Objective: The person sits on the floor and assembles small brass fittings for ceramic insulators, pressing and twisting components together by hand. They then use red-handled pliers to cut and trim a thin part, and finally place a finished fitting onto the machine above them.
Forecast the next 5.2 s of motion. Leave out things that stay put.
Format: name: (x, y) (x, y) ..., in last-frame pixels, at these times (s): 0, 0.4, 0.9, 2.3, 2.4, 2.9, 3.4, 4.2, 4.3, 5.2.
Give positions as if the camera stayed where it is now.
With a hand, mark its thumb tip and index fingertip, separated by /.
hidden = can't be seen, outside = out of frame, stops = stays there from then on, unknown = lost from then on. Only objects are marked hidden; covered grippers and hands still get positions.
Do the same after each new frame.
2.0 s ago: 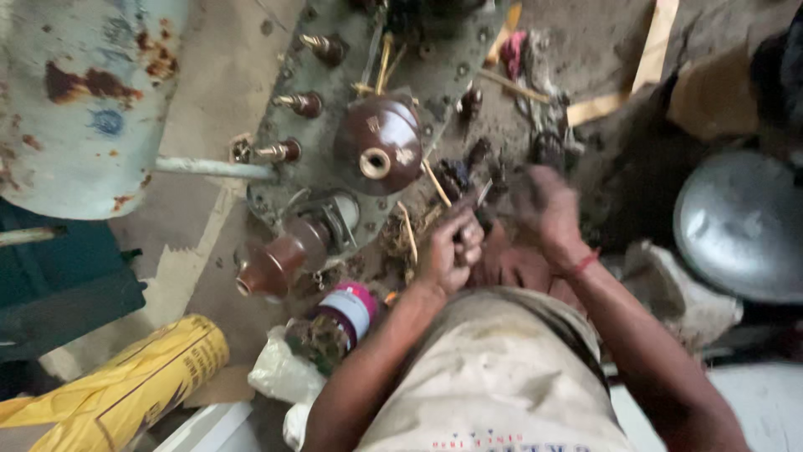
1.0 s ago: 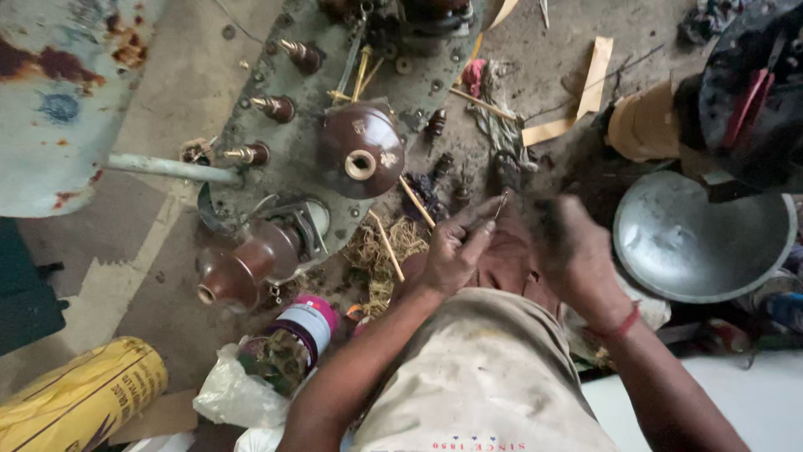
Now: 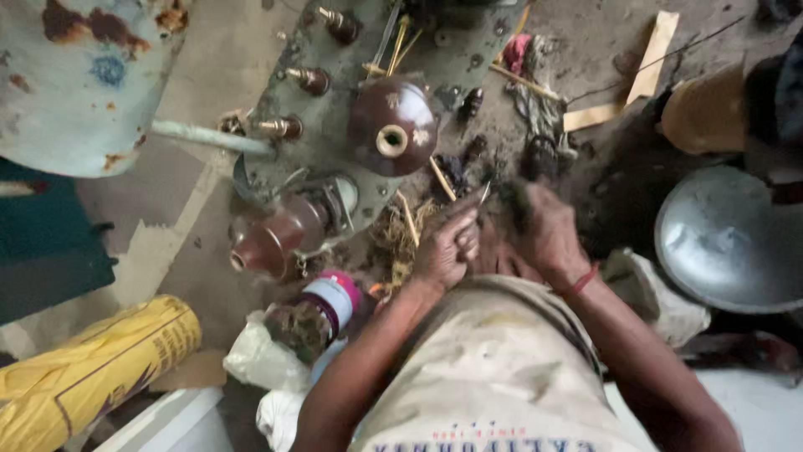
small scraping knife: (518, 207) (535, 219) (580, 202) (532, 206) (498, 200) (527, 212) (565, 190) (498, 189) (484, 204) (640, 183)
paper-sleeved copper lead wire: (479, 203) (494, 214) (513, 210) (484, 177) (482, 185) (480, 213) (495, 206) (451, 199) (464, 195) (456, 194)
left hand: (471, 214)/(482, 192) (488, 225)/(497, 212) (507, 225)/(517, 210) (479, 192)/(491, 168) (470, 199)/(483, 167) (483, 217)/(495, 212) (491, 218)/(502, 206) (435, 205)/(426, 224) (448, 213)/(458, 195) (665, 120)/(677, 71)
right hand: (513, 220)/(517, 188) (533, 228)/(531, 198) (556, 207)/(566, 200) (524, 207)/(526, 182) (500, 206)/(505, 184) (520, 219)/(525, 203) (543, 190)/(556, 180) (486, 189)/(491, 166) (487, 209)/(489, 184) (644, 163)/(628, 175)

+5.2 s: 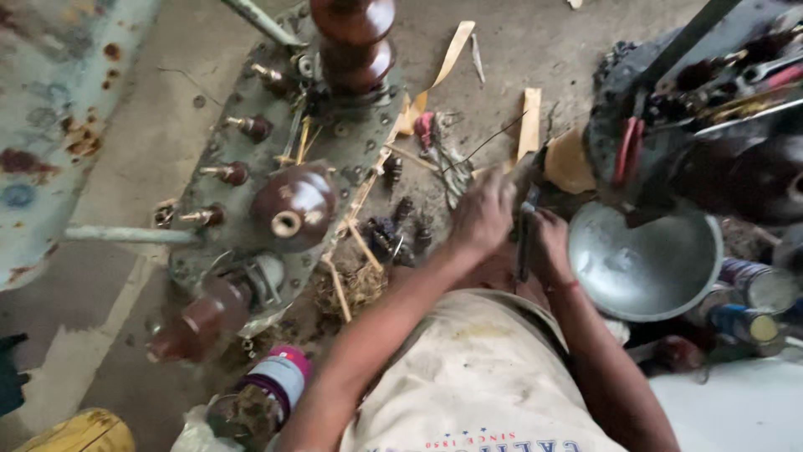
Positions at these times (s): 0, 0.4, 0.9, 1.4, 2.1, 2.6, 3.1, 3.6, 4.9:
small scraping knife: (526, 226) (537, 165) (475, 175) (491, 164) (457, 164) (458, 179) (526, 134) (449, 179) (496, 176)
paper-sleeved copper lead wire: (470, 156) (477, 171) (448, 175) (473, 172) (425, 176) (433, 181) (485, 183) (426, 173) (478, 176)
left hand: (512, 181)/(510, 145) (482, 166)/(482, 158) (453, 178)/(459, 163) (478, 175)/(484, 169) (422, 182)/(425, 168) (431, 186)/(433, 175) (491, 181)/(494, 176) (419, 182)/(421, 174) (485, 174)/(487, 167)
right hand: (525, 210)/(516, 220) (536, 174)/(531, 170) (474, 184)/(472, 166) (511, 170)/(503, 154) (448, 165)/(457, 170) (458, 185)/(462, 174) (512, 174)/(520, 170) (444, 183)/(448, 173) (496, 184)/(503, 178)

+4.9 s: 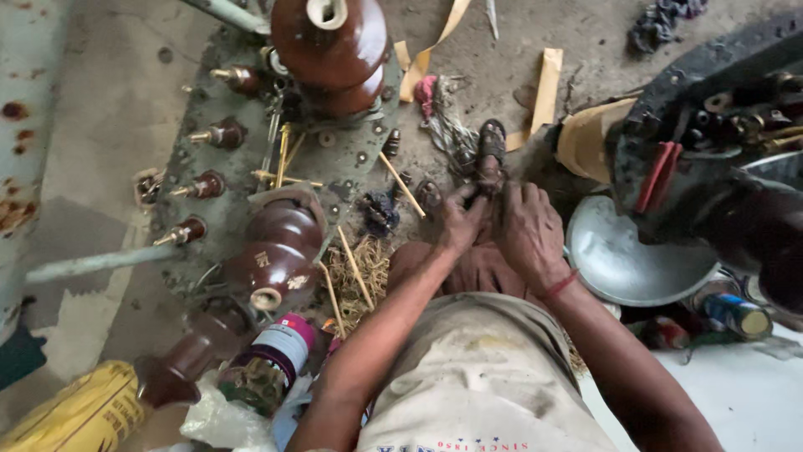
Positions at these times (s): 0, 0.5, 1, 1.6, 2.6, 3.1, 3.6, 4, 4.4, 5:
small scraping knife: (502, 195) (520, 191) (489, 179) (477, 172) (450, 194) (514, 190) (528, 152) (443, 180) (445, 166) (510, 149)
paper-sleeved copper lead wire: (482, 190) (496, 191) (476, 181) (464, 182) (431, 189) (486, 186) (483, 168) (421, 171) (411, 174) (458, 176)
left hand: (490, 186)/(493, 176) (498, 190)/(499, 180) (467, 190)/(473, 185) (460, 191)/(466, 181) (429, 197)/(432, 186) (491, 192)/(494, 199) (473, 186)/(476, 170) (412, 186)/(416, 169) (407, 187)/(403, 175) (450, 191)/(456, 182)
right hand: (502, 204)/(510, 197) (523, 203)/(527, 193) (492, 188)/(499, 173) (486, 186)/(494, 168) (471, 197)/(468, 176) (510, 207)/(518, 184) (507, 177)/(516, 168) (438, 189)/(437, 169) (422, 165)/(420, 164) (495, 163)/(506, 155)

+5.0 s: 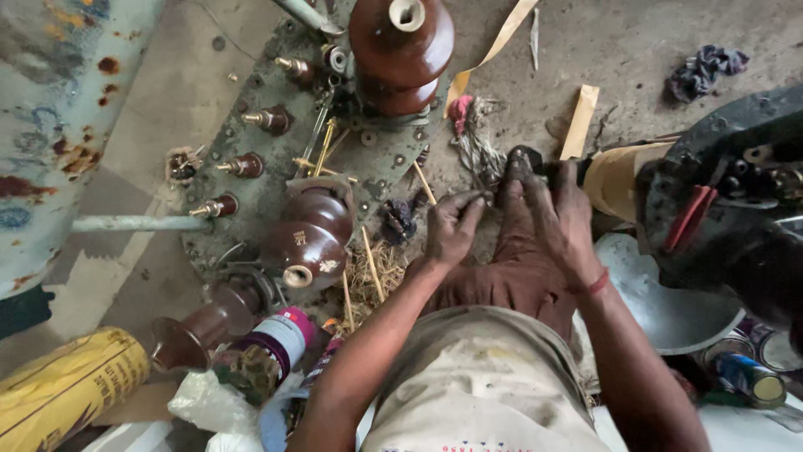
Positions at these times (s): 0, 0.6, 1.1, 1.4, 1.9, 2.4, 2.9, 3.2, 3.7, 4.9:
small scraping knife: (545, 171) (536, 199) (504, 196) (503, 196) (495, 189) (461, 207) (495, 207) (522, 151) hidden (424, 335)
paper-sleeved copper lead wire: (483, 193) (491, 207) (482, 209) (464, 200) (443, 203) (437, 210) (472, 208) (450, 194) (463, 236) (463, 236)
paper-sleeved copper lead wire: (350, 326) (350, 326) (350, 326) (350, 326) (350, 326) (350, 326) (350, 326) (350, 326) (350, 326) (412, 323)
left hand: (478, 205)/(485, 197) (500, 211)/(501, 200) (487, 213)/(483, 204) (456, 209)/(456, 218) (431, 205)/(431, 204) (432, 204)/(432, 204) (474, 225)/(474, 209) (457, 188)/(457, 167) (356, 375)/(328, 375) (413, 326)/(416, 315)
right hand: (528, 182)/(540, 176) (530, 201)/(539, 209) (507, 209)/(511, 186) (497, 201)/(503, 195) (475, 191)/(482, 187) (466, 206)/(467, 196) (502, 213)/(506, 209) (508, 147)/(515, 146) (561, 251)/(558, 258) (424, 339)/(423, 323)

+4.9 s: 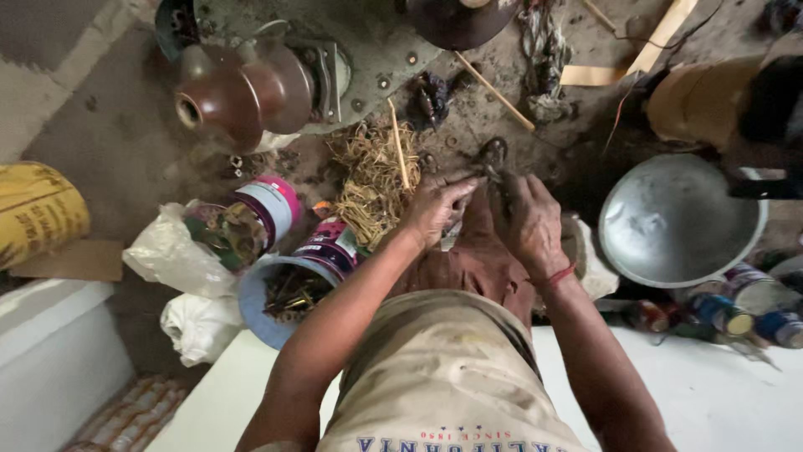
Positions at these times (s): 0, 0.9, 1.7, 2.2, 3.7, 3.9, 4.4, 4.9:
small scraping knife: (498, 188) (526, 197) (460, 171) (512, 195) (447, 169) (437, 143) (490, 191) (498, 204)
paper-sleeved copper lead wire: (474, 181) (471, 190) (417, 169) (486, 187) (400, 165) (397, 170) (452, 169) (473, 182)
left hand: (473, 186)/(477, 176) (465, 195)/(471, 183) (400, 178)/(414, 155) (481, 191)/(478, 178) (390, 175)/(399, 164) (395, 181)/(400, 156) (471, 162)/(476, 147) (461, 198)/(470, 180)
right hand: (497, 193)/(501, 175) (506, 184)/(523, 168) (447, 166)/(448, 147) (516, 194)/(530, 181) (431, 157)/(434, 146) (433, 148)/(432, 151) (477, 182)/(487, 172) (500, 201)/(510, 189)

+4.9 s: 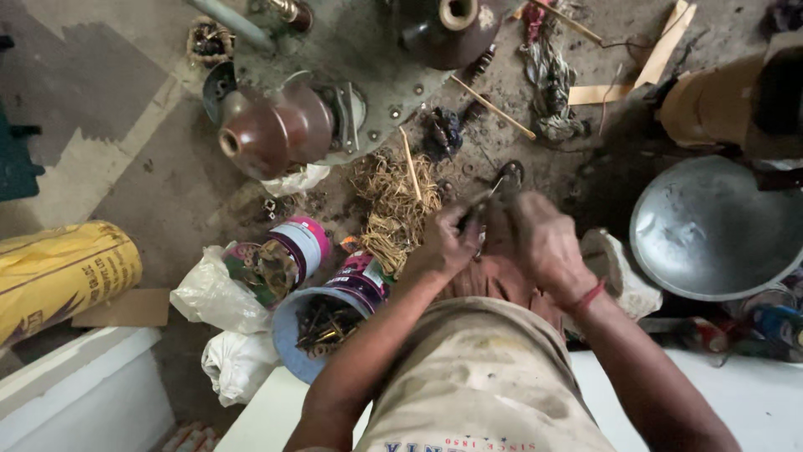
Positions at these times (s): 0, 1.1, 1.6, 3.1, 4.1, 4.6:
small scraping knife: (514, 213) (484, 196) (490, 196) (499, 220) (469, 200) (495, 175)
paper-sleeved copper lead wire: (488, 196) (444, 197) (470, 200) (487, 206) (438, 203) (453, 210)
left hand: (477, 211)/(484, 193) (435, 214)/(440, 207) (460, 211)/(469, 199) (480, 223)/(487, 209) (433, 226)/(436, 193) (449, 221)/(457, 205)
right hand: (516, 211)/(525, 198) (470, 198)/(480, 181) (497, 211)/(504, 200) (513, 224)/(521, 206) (461, 207)/(472, 187) (475, 217)/(482, 188)

